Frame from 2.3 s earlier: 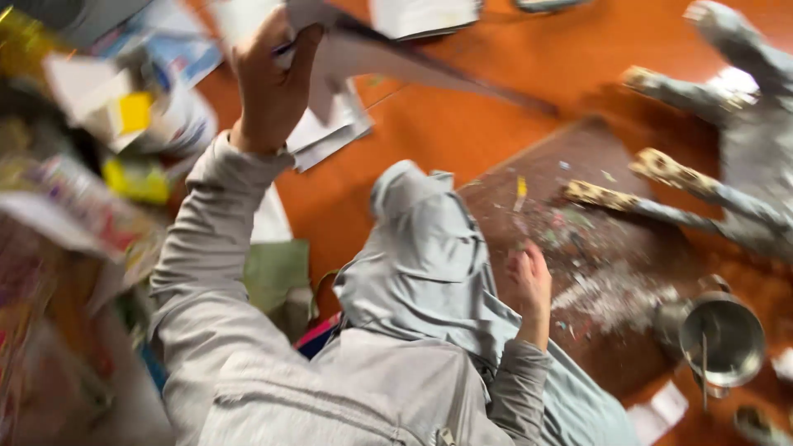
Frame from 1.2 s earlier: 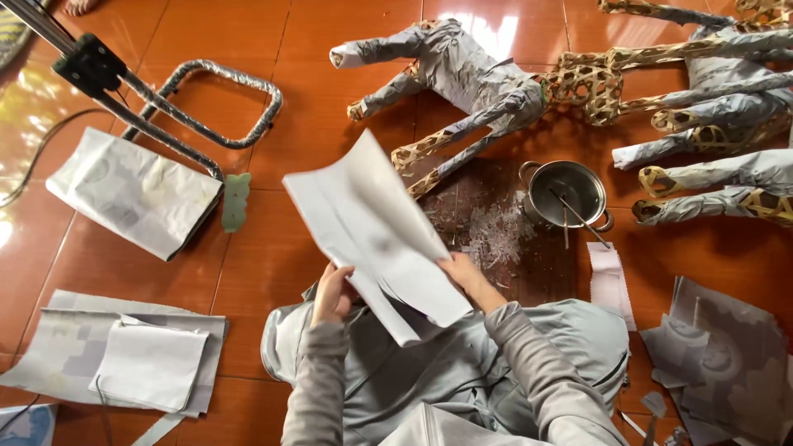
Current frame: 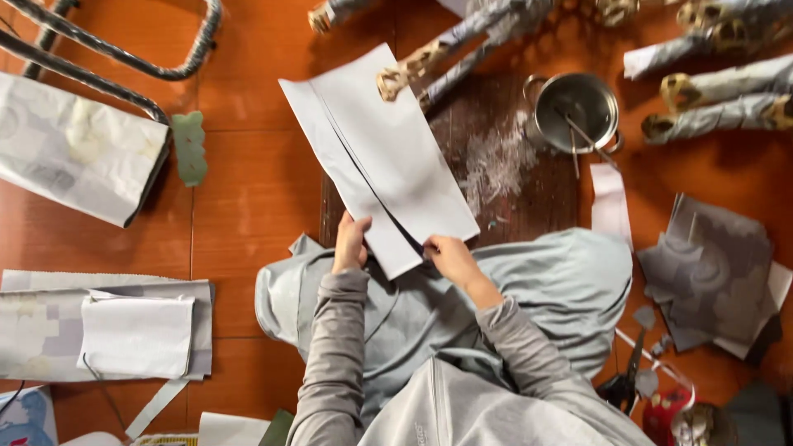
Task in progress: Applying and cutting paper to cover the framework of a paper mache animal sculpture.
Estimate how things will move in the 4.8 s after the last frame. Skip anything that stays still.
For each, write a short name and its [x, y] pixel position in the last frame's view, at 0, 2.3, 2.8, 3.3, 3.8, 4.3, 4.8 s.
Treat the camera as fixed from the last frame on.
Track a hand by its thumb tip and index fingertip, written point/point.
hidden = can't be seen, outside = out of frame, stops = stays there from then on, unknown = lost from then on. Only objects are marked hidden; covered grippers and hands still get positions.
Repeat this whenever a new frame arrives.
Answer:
folded stack of white-backed purple paper: [378, 161] [340, 175] [343, 177] [318, 187] [362, 152] [398, 164] [401, 165]
right hand: [425, 250]/[426, 246] [350, 264]/[350, 261] [353, 262]/[358, 260] [364, 269]/[365, 256] [412, 239]/[416, 226] [424, 240]/[432, 240] [421, 241]/[432, 241]

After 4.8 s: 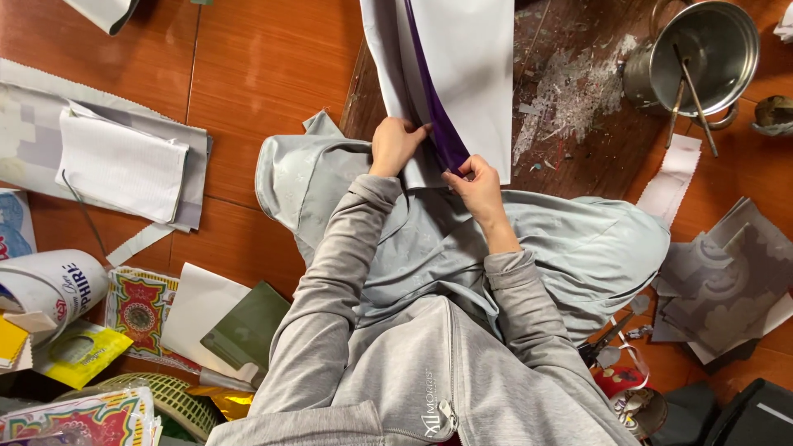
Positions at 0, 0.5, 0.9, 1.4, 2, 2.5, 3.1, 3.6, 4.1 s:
folded stack of white-backed purple paper: [440, 74] [443, 71] [443, 71] [445, 71] [440, 69] [429, 59] [403, 53] [317, 43] [285, 50]
left hand: [429, 128]/[414, 137] [427, 132]/[421, 132] [426, 128]/[421, 133] [424, 139]/[421, 138] [423, 135]/[418, 138] [419, 135]/[415, 135] [400, 123]/[394, 126] [313, 115]/[320, 133] [315, 122]/[316, 139]
right hand: [444, 174]/[458, 176] [456, 162]/[456, 149] [448, 167]/[461, 169] [449, 167]/[454, 137] [447, 169]/[462, 171] [456, 167]/[463, 164] [422, 127]/[411, 111] outside outside

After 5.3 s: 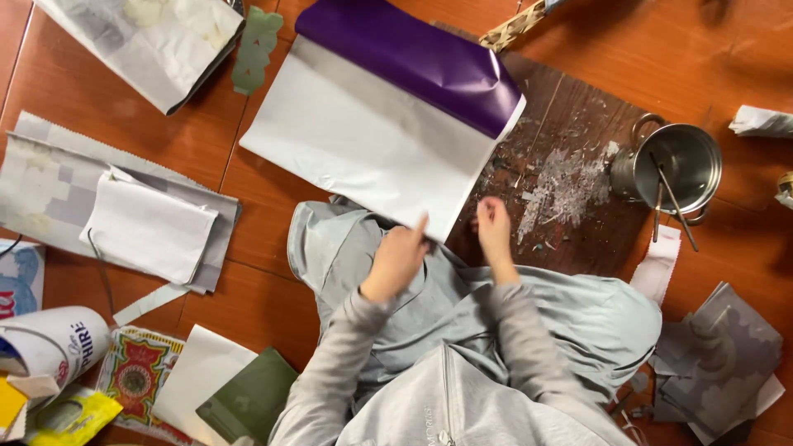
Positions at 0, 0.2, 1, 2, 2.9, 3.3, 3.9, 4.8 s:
folded stack of white-backed purple paper: [390, 114] [390, 114] [381, 130] [370, 70] [367, 78] [370, 73] [382, 71] [382, 96]
left hand: [425, 249]/[420, 218] [426, 291]/[430, 271] [265, 178]/[250, 167] [271, 172]/[267, 172] [269, 177]/[276, 183] [252, 163]/[260, 170] [269, 155]/[263, 172] [290, 184]/[291, 197]
right hand: [478, 203]/[481, 198] [479, 216]/[475, 213] [455, 224]/[477, 193] [492, 151]/[500, 140] [484, 153]/[482, 155] [495, 133]/[491, 140] [505, 134]/[506, 129] [494, 157]/[497, 166]

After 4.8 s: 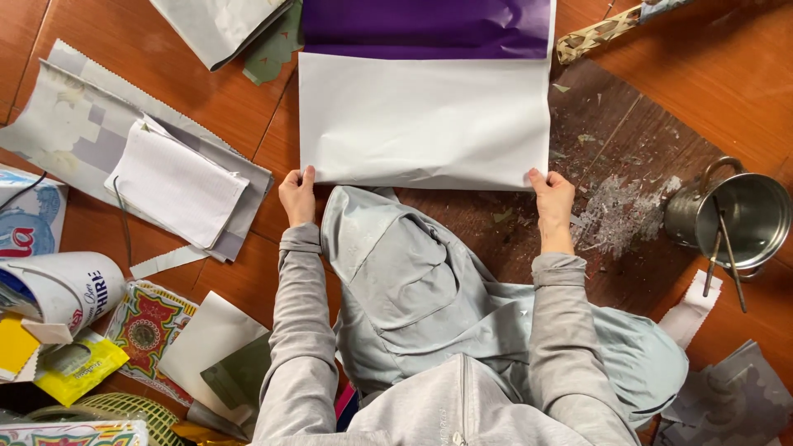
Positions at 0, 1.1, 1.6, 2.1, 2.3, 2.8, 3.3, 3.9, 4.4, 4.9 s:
folded stack of white-backed purple paper: [425, 87] [434, 93] [437, 96] [437, 97] [438, 98] [437, 102] [436, 93] [433, 66] [434, 63] [427, 77]
left hand: [311, 166]/[311, 180] [321, 165]/[313, 174] [316, 155]/[308, 168] [319, 163]/[311, 158] [364, 175]/[362, 149] [379, 178]/[372, 145] [379, 180]/[369, 147] [382, 180]/[368, 138] [376, 187]/[363, 144] [372, 192]/[361, 150]
right hand: [532, 169]/[533, 179] [527, 178]/[537, 191] [536, 179]/[542, 184] [537, 179]/[543, 185] [537, 177]/[544, 183] [490, 154]/[493, 132] [417, 156]/[409, 131] [513, 105]/[518, 105] outside [553, 31]/[559, 21]

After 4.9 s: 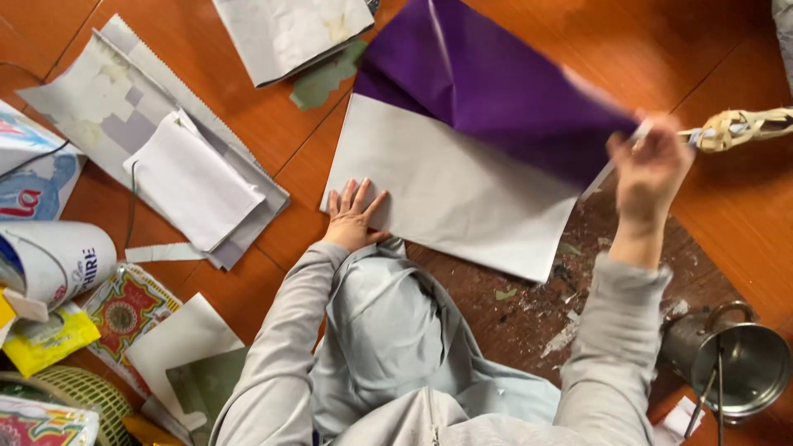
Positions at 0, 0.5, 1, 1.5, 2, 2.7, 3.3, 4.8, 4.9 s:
folded stack of white-backed purple paper: [471, 142] [452, 178] [455, 170] [458, 174] [462, 167] [446, 175] [447, 180] [421, 304] [390, 284]
left hand: [388, 238]/[385, 194] [391, 233]/[375, 199] [368, 210]/[362, 187] [339, 186]/[337, 190] [342, 184]/[326, 186] [470, 179]/[479, 138] [485, 140]/[488, 119] [409, 313]/[407, 307] [422, 307]/[418, 302]
right hand: [617, 134]/[626, 128] [538, 259]/[540, 251] [545, 247]/[553, 248] [550, 249]/[559, 248] [552, 249]/[560, 247] [528, 261]/[538, 257] [526, 258]/[535, 254] [568, 388]/[572, 387] [558, 397]/[569, 373]

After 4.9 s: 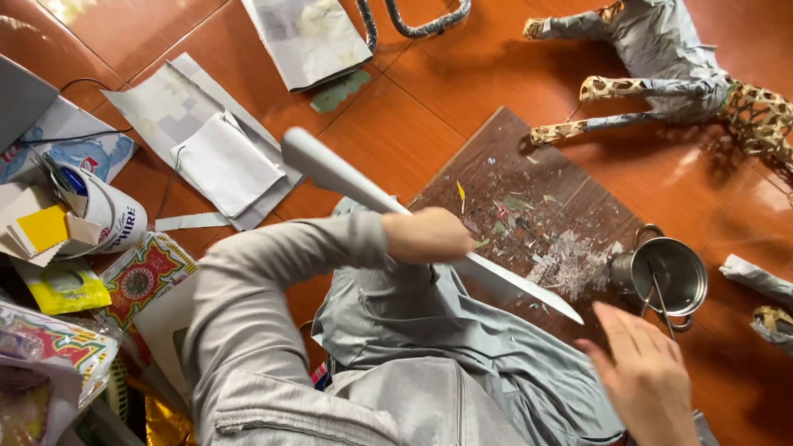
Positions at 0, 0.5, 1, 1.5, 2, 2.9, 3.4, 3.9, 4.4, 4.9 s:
folded stack of white-backed purple paper: [428, 235] [527, 300] [579, 306] [522, 162] [614, 132] [562, 151] [536, 173] [548, 189] [561, 190] [561, 190]
left hand: [454, 260]/[450, 255] [478, 258]/[472, 253] [455, 178]/[460, 169] [509, 139]/[512, 140] [533, 151]/[534, 159] [541, 123]/[551, 39] [446, 95]/[454, 91] [461, 147]/[460, 146] [477, 144]/[479, 146] [473, 142]/[477, 143]
right hand: [576, 340]/[588, 316] [616, 349]/[584, 313] [695, 356]/[660, 322] [697, 230]/[702, 236] [608, 207]/[669, 176] [617, 221]/[609, 206] [649, 264]/[650, 251] [658, 264]/[640, 257] [638, 268]/[640, 285] [707, 323]/[703, 317]

